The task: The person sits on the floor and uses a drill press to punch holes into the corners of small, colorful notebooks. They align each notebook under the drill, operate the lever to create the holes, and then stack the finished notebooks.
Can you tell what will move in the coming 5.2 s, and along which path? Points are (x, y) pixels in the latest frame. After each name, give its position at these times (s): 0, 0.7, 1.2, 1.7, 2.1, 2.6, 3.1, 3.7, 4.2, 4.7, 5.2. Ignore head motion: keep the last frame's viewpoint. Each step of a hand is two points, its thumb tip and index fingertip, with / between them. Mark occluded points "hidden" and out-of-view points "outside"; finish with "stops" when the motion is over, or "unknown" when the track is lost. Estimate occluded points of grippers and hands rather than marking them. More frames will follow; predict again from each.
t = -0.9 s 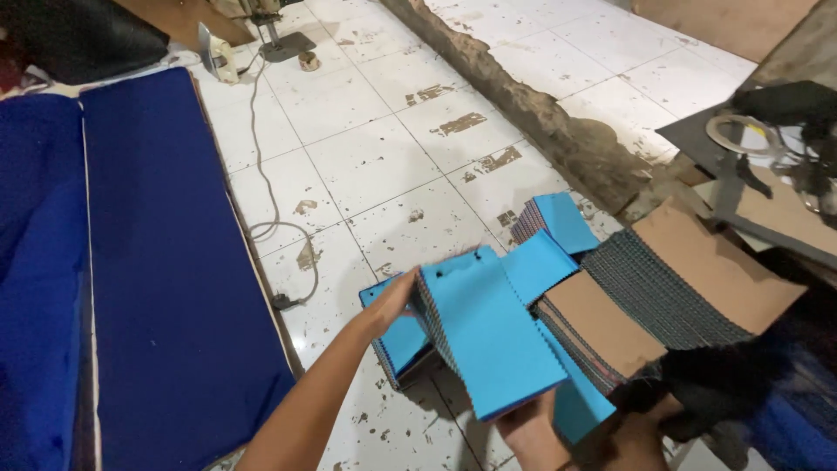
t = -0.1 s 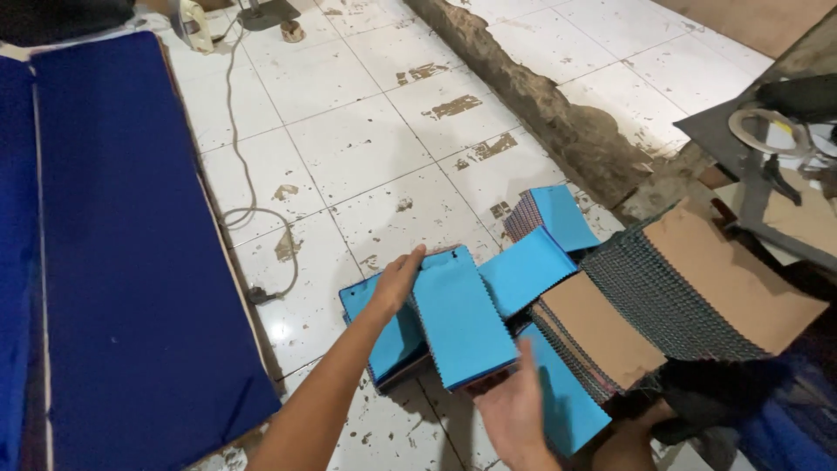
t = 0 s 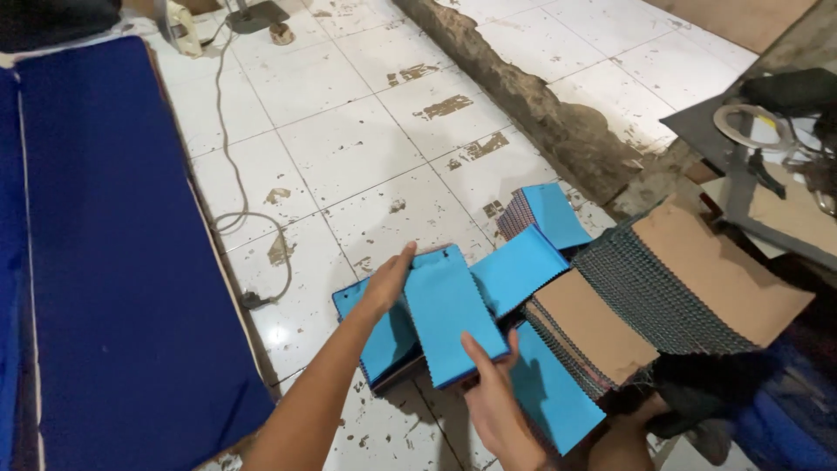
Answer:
blue-topped stack of fabric swatch books: (452, 314) (450, 300) (452, 295) stops
thin tan fabric swatch book: (595, 327) (595, 327) (595, 327) (595, 327) (595, 327) (591, 324) (632, 352) outside outside outside outside
thick tan swatch stack with dark zigzag edges: (696, 277) (696, 277) (696, 277) (696, 277) (696, 277) (696, 277) (696, 277) (696, 277) (688, 283) (688, 285) (713, 291)
left hand: (412, 242)/(406, 256) (477, 286)/(464, 246) (514, 316)/(495, 272) (539, 377)/(518, 340) (562, 362)/(554, 334) (570, 349)/(563, 340) (592, 322)/(599, 326) outside (761, 300)/(641, 282) (763, 267)/(658, 263) (716, 271)/(669, 267)
right hand: (463, 331)/(523, 330) (526, 321)/(531, 327) (626, 458)/(604, 447) (604, 439)/(616, 435) (637, 397)/(639, 390) (633, 344)/(621, 357) (678, 367)/(660, 366) outside unknown

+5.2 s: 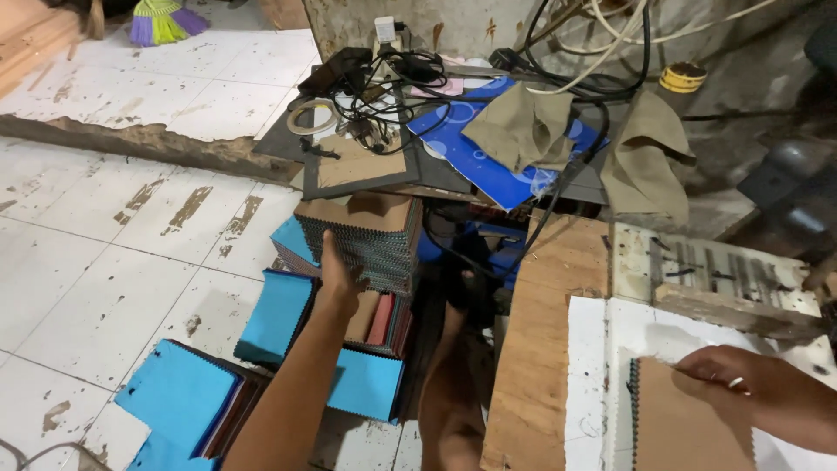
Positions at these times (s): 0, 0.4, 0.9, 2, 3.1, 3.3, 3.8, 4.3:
thick tan swatch stack with dark zigzag edges: (362, 237) (359, 238) (358, 240) (354, 237) (368, 236) (376, 238) (403, 245) (368, 281)
left hand: (325, 234)/(331, 241) (316, 241)/(324, 245) (291, 266)/(306, 274) (290, 210)/(305, 231) (326, 200)/(322, 215) (338, 202)/(330, 214) (353, 235)/(369, 249) (312, 266)/(322, 272)
right hand: (676, 374)/(674, 382) (712, 383)/(706, 365) (752, 392)/(760, 359) (369, 206)/(409, 217) (391, 196)/(411, 213) (413, 203)/(417, 213) (438, 226)/(438, 231) (406, 272)/(411, 279)

